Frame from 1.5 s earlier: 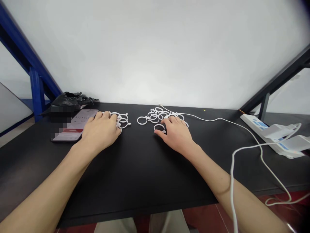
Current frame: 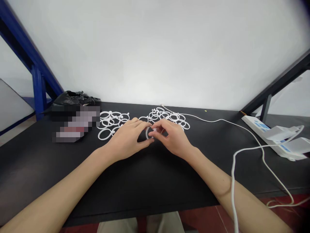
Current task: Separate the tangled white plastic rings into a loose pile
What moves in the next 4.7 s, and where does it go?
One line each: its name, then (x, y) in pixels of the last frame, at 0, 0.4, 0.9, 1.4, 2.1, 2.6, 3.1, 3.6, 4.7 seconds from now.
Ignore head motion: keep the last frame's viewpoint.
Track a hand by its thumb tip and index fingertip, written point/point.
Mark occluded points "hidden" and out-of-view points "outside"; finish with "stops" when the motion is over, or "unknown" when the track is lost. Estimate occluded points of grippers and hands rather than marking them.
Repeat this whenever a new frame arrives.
white plastic ring: (151, 133) (151, 136) (133, 122) (116, 129) (116, 130) (116, 130) (116, 130) (116, 130) hidden
white plastic ring: hidden hidden hidden (154, 123) (152, 124) (150, 126) (149, 126) (150, 129) (133, 117)
left hand: (152, 139)/(151, 130) (154, 142)/(149, 137) (137, 127)/(136, 118) (117, 129)/(118, 120) (154, 134)/(152, 121) (153, 131)/(152, 120) (154, 132)/(152, 121) (155, 134)/(154, 123) (139, 119)/(135, 112)
right hand: (150, 134)/(152, 131) (151, 132)/(154, 136) (153, 128)/(155, 120) (156, 128)/(157, 128) (153, 126)/(153, 123) (151, 128)/(151, 125) (152, 126)/(155, 123) (152, 127)/(150, 127) (151, 128)/(151, 121)

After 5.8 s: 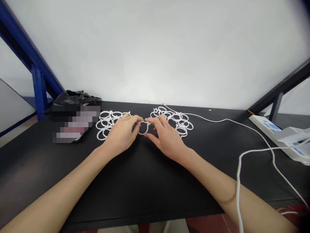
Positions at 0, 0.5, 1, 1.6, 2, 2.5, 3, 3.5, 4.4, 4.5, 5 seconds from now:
white plastic ring: (143, 127) (145, 129) (147, 129) (148, 131) (128, 118) hidden hidden hidden hidden hidden hidden
white plastic ring: hidden hidden hidden hidden hidden (165, 121) (147, 128) (148, 127) (149, 130) (149, 130) (120, 111)
left hand: (140, 123)/(143, 122) (139, 130)/(149, 121) (151, 133)/(151, 125) (151, 135)/(151, 129) (132, 121)/(128, 114) (127, 120)/(125, 110) (150, 133)/(152, 119) (150, 133)/(152, 120) (154, 136)/(155, 125) (154, 135)/(155, 126) (125, 114)/(119, 105)
right hand: (148, 134)/(145, 122) (150, 128)/(146, 126) (149, 128)/(148, 128) (149, 129)/(149, 131) (161, 123)/(163, 114) (164, 122)/(164, 120) (150, 126)/(150, 126) (149, 125)/(153, 124) (148, 128)/(151, 129) (148, 128)/(150, 128) (165, 123)/(168, 120)

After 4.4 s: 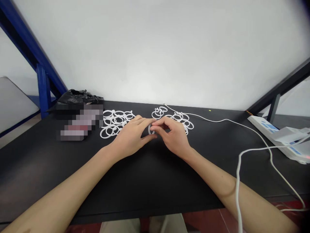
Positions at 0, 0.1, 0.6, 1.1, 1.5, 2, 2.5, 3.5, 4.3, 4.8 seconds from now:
white plastic ring: (152, 129) (151, 129) (122, 111) (105, 105) (109, 116) (113, 119) hidden hidden hidden hidden
white plastic ring: hidden hidden hidden hidden (159, 122) (159, 122) (149, 124) (142, 121) (121, 116) hidden
white plastic ring: hidden hidden hidden hidden hidden hidden hidden hidden (156, 123) (149, 119)
left hand: (156, 135)/(157, 125) (156, 134)/(157, 125) (128, 113)/(122, 105) (112, 108)/(108, 98) (113, 120)/(113, 113) (116, 122)/(117, 114) (147, 129)/(147, 116) (146, 126)/(145, 116) (125, 117)/(122, 110) (147, 122)/(147, 116)
right hand: (151, 127)/(153, 129) (150, 127)/(152, 127) (166, 123)/(168, 120) (166, 122)/(165, 121) (165, 124)/(162, 122) (165, 124)/(162, 121) (157, 126)/(154, 123) (155, 124)/(155, 120) (160, 126)/(155, 125) (155, 126)/(150, 125)

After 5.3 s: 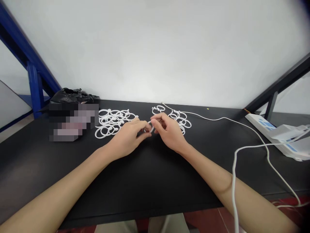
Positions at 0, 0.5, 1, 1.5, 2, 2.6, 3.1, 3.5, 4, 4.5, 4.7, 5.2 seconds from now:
white plastic ring: (150, 127) (152, 128) (136, 115) (130, 117) hidden hidden hidden hidden hidden hidden hidden hidden
white plastic ring: (156, 111) (156, 111) (156, 111) (156, 111) (156, 118) (148, 118) (150, 123) (151, 126) (150, 127) (153, 124) (153, 125) (147, 118)
left hand: (150, 133)/(148, 135) (152, 134)/(151, 136) (138, 120)/(137, 123) (125, 124)/(129, 127) (128, 122)/(133, 122) (146, 123)/(146, 127) (149, 129)/(148, 134) (152, 131)/(149, 132) (115, 106)/(107, 106) (157, 131)/(154, 130) (154, 130)/(151, 132) (143, 120)/(142, 122)
right hand: (152, 120)/(152, 120) (153, 122)/(152, 127) (159, 118)/(160, 114) (156, 122)/(156, 115) (158, 122)/(157, 124) (149, 129)/(145, 128) (151, 123)/(150, 121) (152, 122)/(152, 125) (152, 122)/(153, 127) (157, 118)/(154, 119) (155, 118)/(154, 123) (153, 120)/(153, 117)

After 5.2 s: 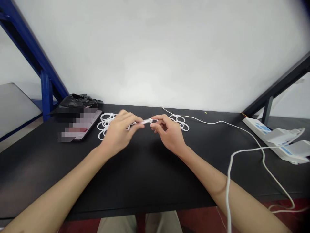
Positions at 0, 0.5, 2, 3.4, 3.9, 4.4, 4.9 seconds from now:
white plastic ring: (146, 121) (124, 130) hidden hidden hidden hidden hidden
white plastic ring: hidden (156, 122) (143, 130) (99, 124) (98, 130) (96, 129) hidden
left hand: (143, 123)/(142, 125) (130, 133)/(128, 134) (145, 136)/(143, 122) (106, 127)/(104, 121) (102, 129)/(103, 123) (102, 118)/(106, 115) (152, 128)/(153, 119)
right hand: (151, 123)/(152, 121) (155, 126)/(155, 126) (146, 131)/(147, 133) (151, 127)/(149, 125) (167, 118)/(167, 118) (169, 119)/(173, 122) (164, 119)/(158, 112)

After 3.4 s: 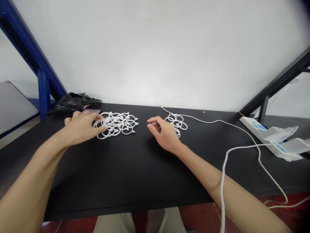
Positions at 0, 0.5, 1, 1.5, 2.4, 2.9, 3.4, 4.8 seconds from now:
white plastic ring: (98, 123) (97, 129) (95, 128) hidden hidden hidden hidden hidden
white plastic ring: hidden hidden (168, 120) (163, 117) (148, 130) (133, 124) hidden hidden
white plastic ring: hidden hidden hidden hidden hidden hidden (166, 126) (147, 129)
left hand: (105, 125)/(103, 120) (101, 128)/(102, 122) (101, 117)/(105, 114) (151, 127)/(152, 117) (153, 135)/(153, 124) (137, 128)/(136, 120) (136, 128)/(137, 118) (150, 133)/(149, 124)
right hand: (150, 126)/(148, 124) (165, 117)/(166, 118) (168, 118)/(172, 121) (162, 118)/(157, 111) (150, 124)/(150, 128) (164, 119)/(168, 120) (164, 127)/(165, 126) (149, 124)/(150, 124)

